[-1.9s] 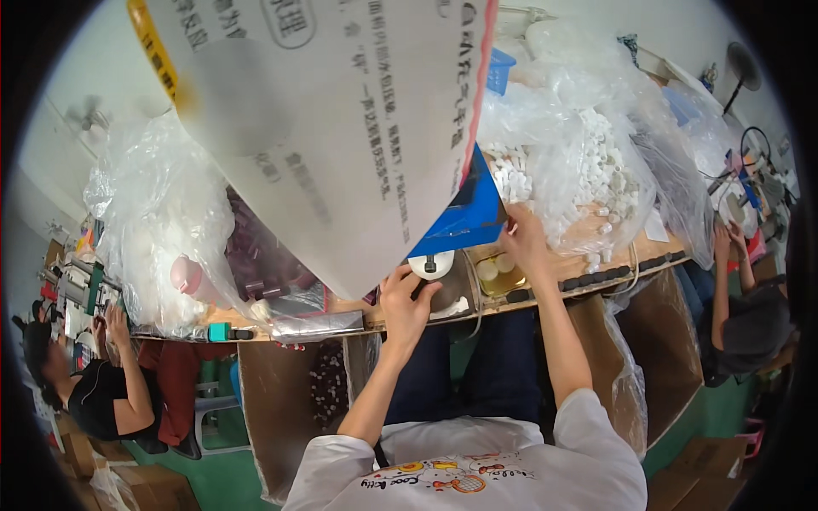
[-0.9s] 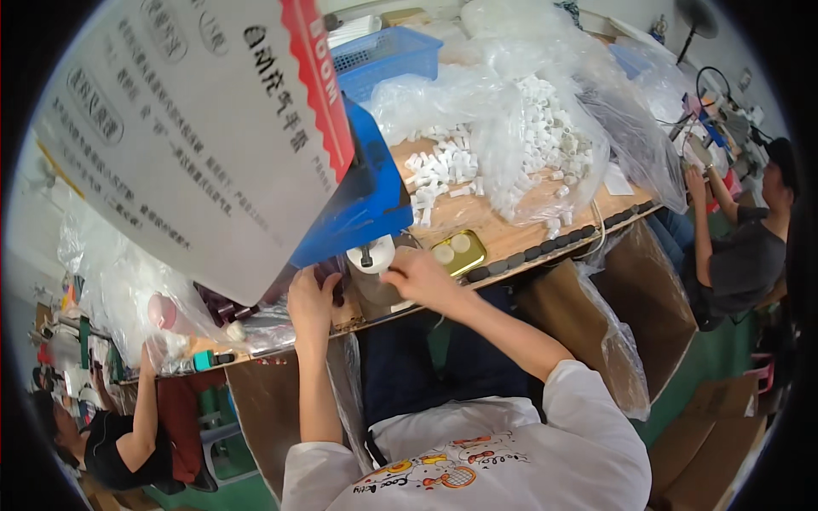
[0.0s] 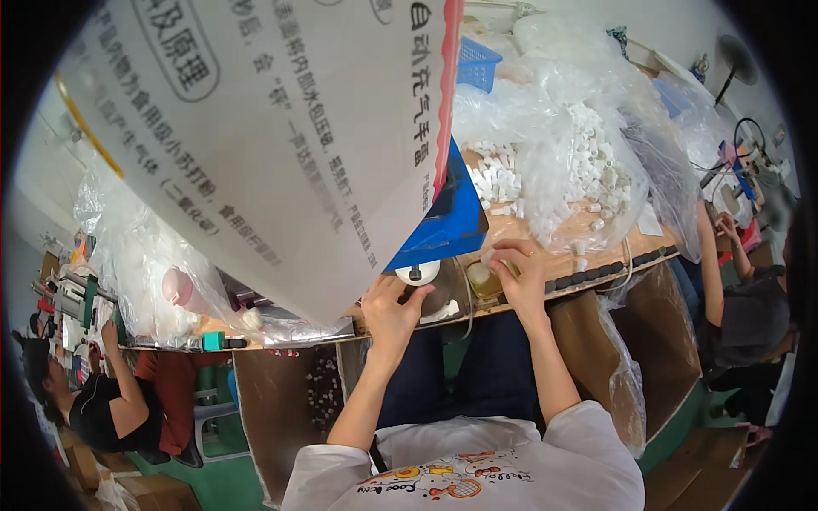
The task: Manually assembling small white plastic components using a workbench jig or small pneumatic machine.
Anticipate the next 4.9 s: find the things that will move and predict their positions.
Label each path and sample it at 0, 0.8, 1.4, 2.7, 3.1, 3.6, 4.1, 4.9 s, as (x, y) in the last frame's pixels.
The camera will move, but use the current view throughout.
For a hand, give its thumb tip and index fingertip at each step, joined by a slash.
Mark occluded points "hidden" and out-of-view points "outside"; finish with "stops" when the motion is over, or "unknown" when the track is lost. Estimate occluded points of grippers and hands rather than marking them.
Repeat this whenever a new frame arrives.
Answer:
dark purple plastic tube: (406, 293) (397, 283) (403, 293) (314, 377) hidden hidden hidden hidden
left hand: (426, 287)/(414, 279) (437, 286)/(405, 295) (428, 289)/(421, 272) (326, 377)/(310, 365) (318, 286)/(312, 272) (416, 306)/(404, 286) (427, 288)/(412, 269) (423, 287)/(413, 280)
right hand: (494, 262)/(495, 258) (474, 227)/(472, 222) (463, 241)/(462, 236) (422, 281)/(424, 270) (454, 273)/(458, 261) (562, 256)/(564, 252) (473, 263)/(474, 253) (463, 226)/(459, 220)

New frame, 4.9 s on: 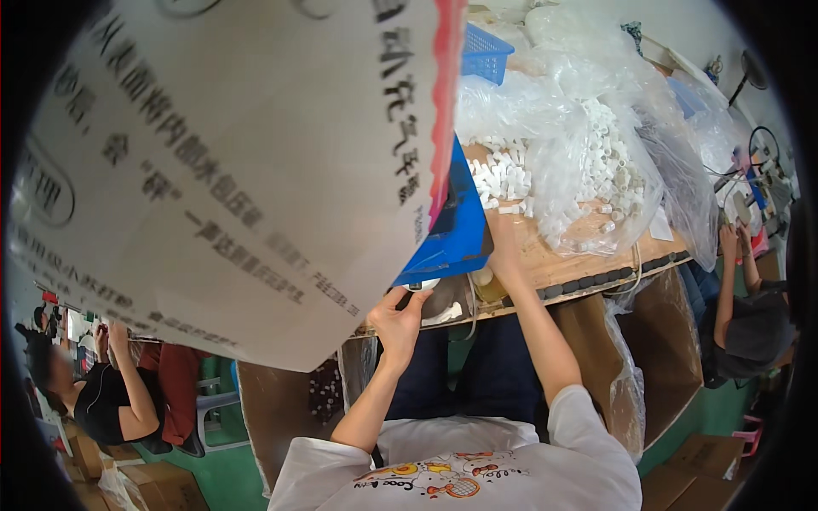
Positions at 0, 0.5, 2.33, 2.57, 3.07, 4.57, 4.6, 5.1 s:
left hand: (426, 288)/(416, 280) (415, 295)/(395, 267) (428, 289)/(420, 278) (423, 291)/(418, 281) (426, 304)/(404, 273) (420, 285)/(413, 263) (425, 287)/(421, 268) (437, 285)/(418, 279)
right hand: (468, 226)/(463, 219) (479, 236)/(475, 221) (452, 274)/(452, 264) (428, 288)/(426, 284) (510, 215)/(505, 201) (560, 231)/(563, 228) (556, 234)/(559, 230) (498, 272)/(495, 260)

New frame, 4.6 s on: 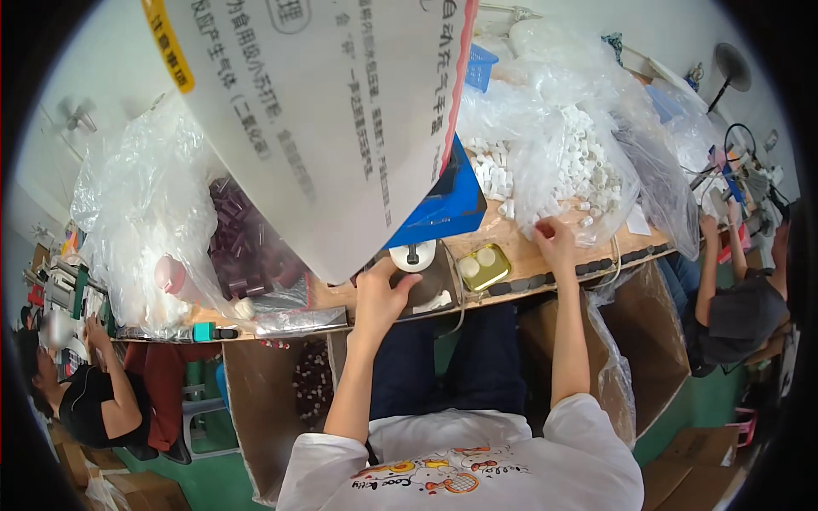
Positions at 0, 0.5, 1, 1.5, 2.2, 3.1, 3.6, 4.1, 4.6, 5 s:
dark purple plastic tube: (396, 277) (400, 285) (405, 288) (403, 291) (312, 349) hidden hidden hidden hidden hidden
left hand: (414, 279)/(409, 261) (425, 275)/(408, 269) (415, 278)/(403, 270) (430, 291)/(402, 259) (324, 358)/(310, 344) (418, 280)/(406, 267) (423, 282)/(408, 270) (416, 284)/(405, 271) (423, 281)/(415, 263) (367, 314)/(356, 299)
right hand: (536, 230)/(539, 227) (482, 265)/(479, 253) (430, 279)/(416, 267) (471, 218)/(472, 206) (414, 272)/(415, 250) (544, 217)/(547, 217) (472, 267)/(467, 262) (415, 281)/(405, 268) (472, 212)/(470, 207) (426, 258)/(425, 247)

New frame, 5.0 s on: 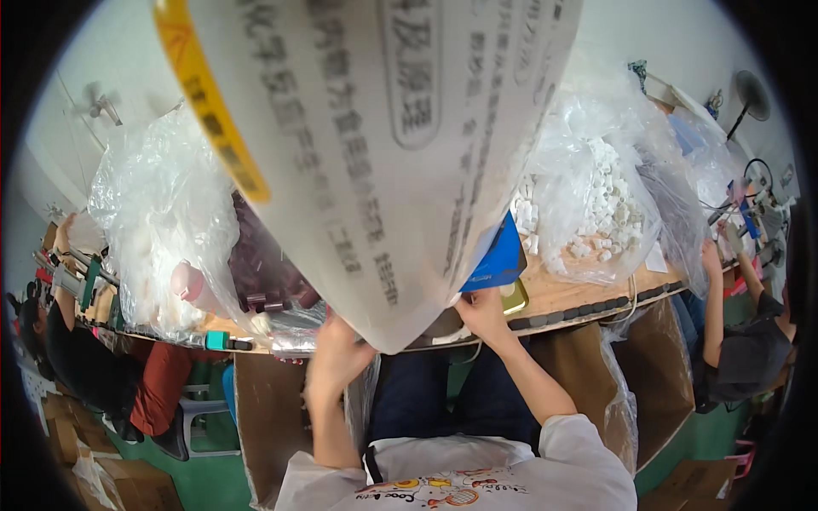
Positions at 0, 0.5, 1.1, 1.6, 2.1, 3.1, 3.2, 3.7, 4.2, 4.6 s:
small white plastic sleeve: hidden hidden (500, 287) (496, 288) (477, 292) hidden hidden hidden hidden hidden
left hand: (383, 339)/(373, 323) (354, 303)/(340, 299) (436, 314)/(430, 297) (422, 297)/(412, 280) (439, 311)/(427, 298) (430, 314)/(416, 286) (430, 315)/(415, 286) (405, 320)/(398, 304) (368, 302)/(354, 294) (409, 300)/(402, 280)
right hand: (446, 286)/(445, 275) (461, 293)/(455, 282) (506, 292)/(502, 281) (497, 290)/(499, 278) (483, 295)/(484, 284) (503, 242)/(498, 234) (494, 234)/(493, 228) (499, 245)/(503, 234) (425, 302)/(430, 289) (591, 236)/(592, 229)

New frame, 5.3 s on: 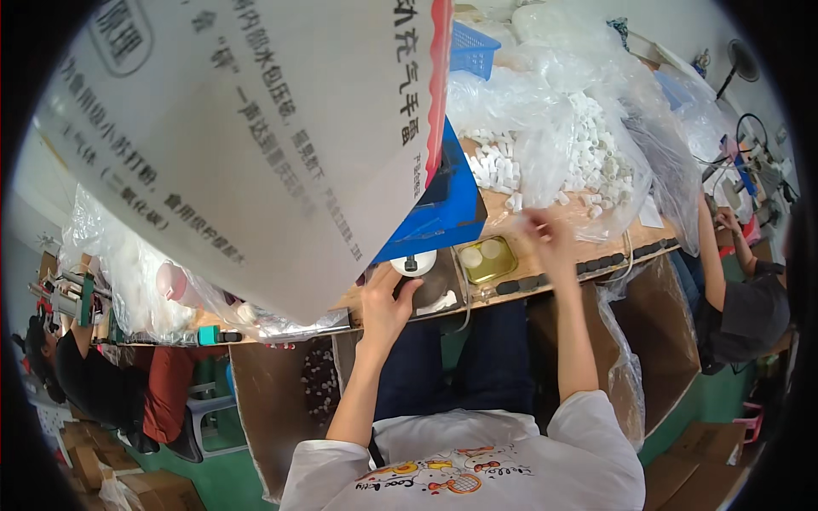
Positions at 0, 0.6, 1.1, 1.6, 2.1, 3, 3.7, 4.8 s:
dark purple plastic tube: (399, 287) (402, 288) (392, 285) (369, 288) (390, 294) hidden hidden (379, 283)
clear plastic bag of white parts: (488, 116) (488, 116) (488, 116) (488, 116) (488, 116) (453, 110) (492, 118) (492, 118)
left hand: (416, 283)/(411, 266) (418, 278)/(411, 264) (414, 274)/(406, 260) (385, 298)/(374, 283) (398, 302)/(394, 288) (386, 303)/(373, 288) (408, 291)/(397, 277) (393, 289)/(381, 272)
right hand: (521, 226)/(523, 214) (430, 275)/(420, 264) (439, 265)/(438, 241) (407, 279)/(408, 262) (536, 369)/(541, 360) (473, 123)/(475, 124) (479, 180)/(482, 160) (409, 275)/(409, 259)

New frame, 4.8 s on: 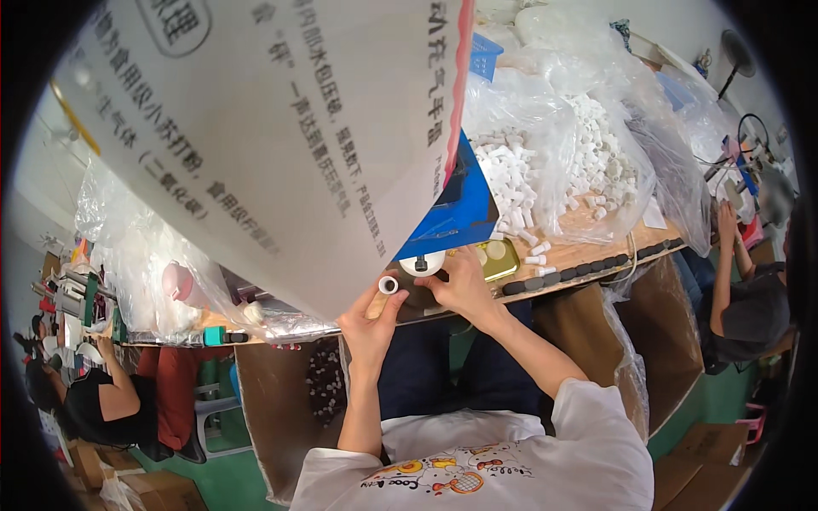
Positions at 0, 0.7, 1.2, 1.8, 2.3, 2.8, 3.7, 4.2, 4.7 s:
dark purple plastic tube: hidden hidden hidden hidden (366, 276) (410, 281) (293, 359) hidden hidden
left hand: (401, 291)/(389, 274) (412, 279)/(404, 264) (428, 283)/(417, 270) (424, 282)/(415, 273) (378, 293)/(358, 268) (422, 287)/(412, 257) (302, 359)/(285, 347) (328, 285)/(318, 268) (430, 281)/(423, 261)
right hand: (416, 277)/(417, 262) (517, 241)/(516, 236) (584, 150)/(595, 144) (569, 204)/(576, 192) (545, 259)/(543, 245) (535, 256)/(533, 248) (427, 276)/(426, 266) (439, 266)/(437, 256) (566, 239)/(563, 229)

